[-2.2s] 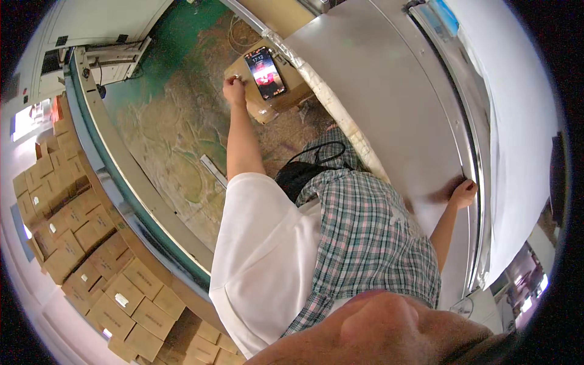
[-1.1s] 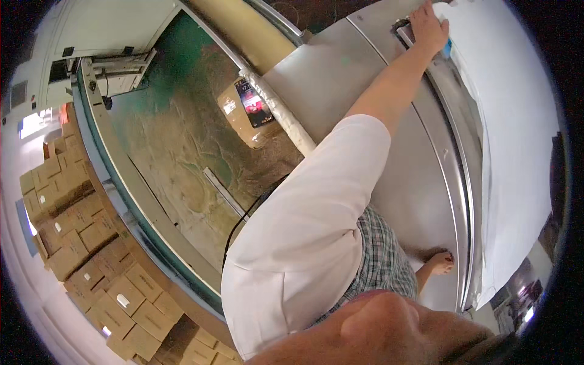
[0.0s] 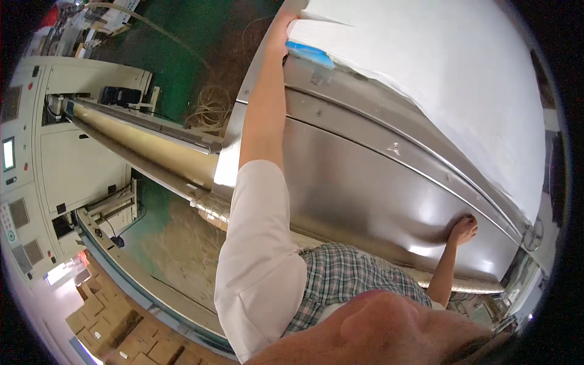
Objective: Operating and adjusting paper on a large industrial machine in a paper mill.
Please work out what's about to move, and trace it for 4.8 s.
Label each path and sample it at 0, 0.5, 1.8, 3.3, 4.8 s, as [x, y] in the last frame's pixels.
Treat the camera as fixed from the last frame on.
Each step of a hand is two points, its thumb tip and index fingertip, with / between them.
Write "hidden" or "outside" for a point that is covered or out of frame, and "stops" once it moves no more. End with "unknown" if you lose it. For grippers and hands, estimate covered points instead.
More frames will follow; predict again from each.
long white tissue paper bundle: [438, 99] [458, 126] [484, 154] [437, 250] [418, 205]
left hand: [291, 15]/[297, 15] [393, 80]/[391, 48] [316, 71]/[320, 44] [248, 196]/[251, 172] [306, 157]/[293, 142]
right hand: [469, 218]/[473, 217] [472, 201]/[474, 198] [518, 212]/[524, 194] [493, 271]/[499, 260] [434, 225]/[435, 224]

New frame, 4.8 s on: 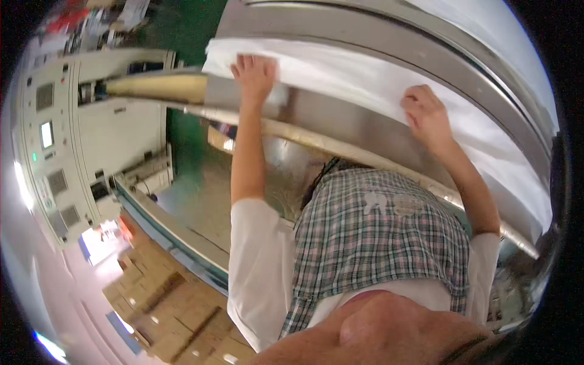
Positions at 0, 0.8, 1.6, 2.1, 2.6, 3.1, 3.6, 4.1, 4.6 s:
long white tissue paper bundle: [388, 91] [395, 95] [432, 122] [443, 131] [401, 127] [299, 94] [220, 83] [155, 70] [155, 70]
left hand: [270, 64]/[259, 55] [355, 58]/[350, 60] [271, 63]/[260, 59] [293, 67]/[282, 56] [275, 98]/[267, 88] [290, 95]/[285, 85] [273, 45]/[269, 34] outside outside
right hand: [412, 111]/[409, 104] [434, 125]/[430, 106] [528, 185]/[535, 172] [541, 188]/[541, 190] [517, 175]/[515, 162] [429, 128]/[426, 119] [421, 56]/[424, 57] stops

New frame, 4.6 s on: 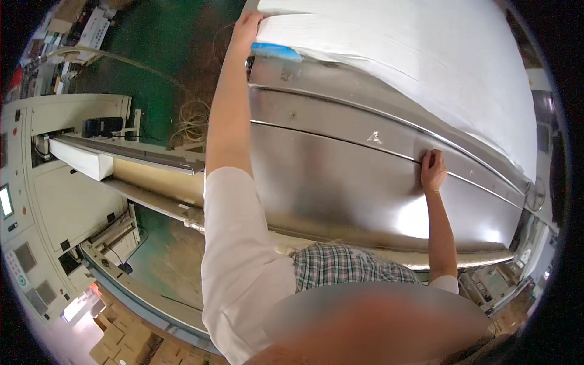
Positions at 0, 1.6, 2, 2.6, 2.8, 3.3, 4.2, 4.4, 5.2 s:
long white tissue paper bundle: [415, 75] [470, 117] [477, 129] [495, 134] [509, 156] [452, 228] [450, 200] [457, 199] [406, 183]
left hand: [258, 13]/[262, 15] [309, 69]/[308, 31] [284, 66]/[287, 35] [289, 32]/[291, 6] [284, 37]/[284, 1] [262, 201]/[260, 179] [302, 142]/[306, 130] [367, 192]/[373, 182] [292, 167]/[280, 151]
right hand: [429, 152]/[431, 152] [510, 168]/[514, 144] [519, 174]/[525, 160] [531, 177]/[538, 170] [536, 195]/[544, 189] [506, 238]/[513, 229] [514, 204]/[514, 195] [506, 187]/[507, 179] [396, 205]/[394, 202]

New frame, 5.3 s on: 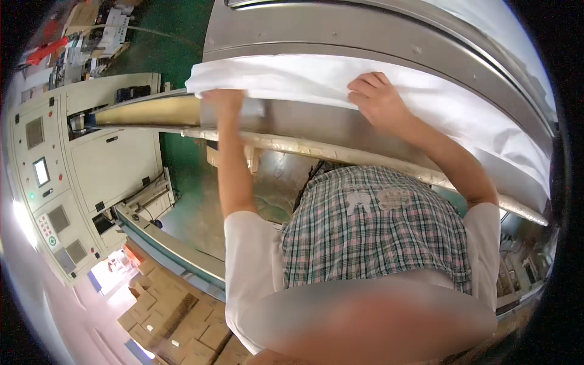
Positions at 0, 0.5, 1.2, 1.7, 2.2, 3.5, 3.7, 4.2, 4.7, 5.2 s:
long white tissue paper bundle: [379, 89] [378, 86] [437, 113] [411, 107] [457, 129] [390, 127] [338, 118] [210, 112] [86, 84] [86, 84]
left hand: [237, 82]/[223, 74] [309, 51]/[300, 49] [235, 79]/[227, 80] [293, 75]/[280, 66] [256, 85]/[245, 77] [278, 101]/[271, 89] [288, 100]/[279, 87] [315, 117]/[314, 99] outside outside
right hand: [362, 104]/[358, 98] [370, 101]/[362, 90] [524, 148]/[526, 139] [548, 166]/[550, 163] [528, 147]/[528, 143] [485, 142]/[481, 136] [448, 121]/[447, 123] [372, 63]/[372, 61] [409, 49]/[415, 51] [415, 51]/[418, 53]

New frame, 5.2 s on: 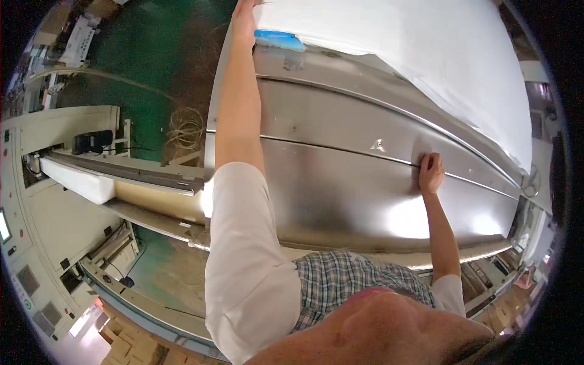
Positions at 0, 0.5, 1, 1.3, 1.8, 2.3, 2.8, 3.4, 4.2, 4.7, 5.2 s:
long white tissue paper bundle: hidden [419, 65] [419, 66] [424, 74] [429, 89] [445, 102] [464, 108] [469, 108] [490, 175] [433, 229] [421, 199]
left hand: [250, 1]/[257, 3] [254, 8]/[261, 9] [255, 11]/[260, 12] [342, 32]/[323, 17] [357, 74]/[361, 41] [336, 73]/[339, 30] [291, 67]/[289, 31] [265, 63]/[267, 33] [265, 66]/[266, 31] [235, 222]/[236, 201] [239, 169]/[241, 157]
right hand: [429, 156]/[431, 157] [431, 154]/[433, 155] [430, 155]/[432, 157] [430, 155]/[432, 157] [374, 52]/[370, 43] [472, 108]/[475, 101] [510, 161]/[511, 134] [512, 158]/[518, 142] [529, 197]/[536, 191] [496, 231]/[500, 222] [492, 193]/[488, 187]

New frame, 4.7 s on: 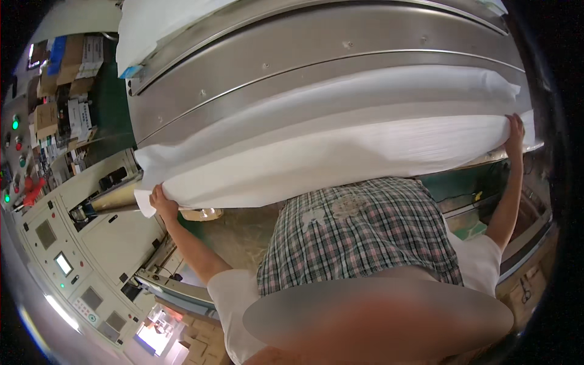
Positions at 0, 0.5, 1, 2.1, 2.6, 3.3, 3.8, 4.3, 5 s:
long white tissue paper bundle: [333, 151] [327, 118] [309, 97] [218, 130] [202, 138] [253, 120] [259, 121] [334, 96] [327, 101]
left hand: [166, 198]/[160, 185] [153, 165]/[157, 157] [201, 131]/[203, 120] [175, 162]/[167, 150] [153, 155]/[153, 151] [169, 133]/[170, 136] [146, 161]/[147, 161] [195, 135]/[187, 129] [187, 144]/[176, 138]
right hand: [511, 130]/[510, 114] [491, 79]/[483, 74] [437, 29]/[430, 30] [201, 150]/[192, 152] [172, 173]/[161, 177] [211, 155]/[200, 148] [411, 79]/[402, 60] [519, 88]/[525, 87] [480, 59]/[478, 54]

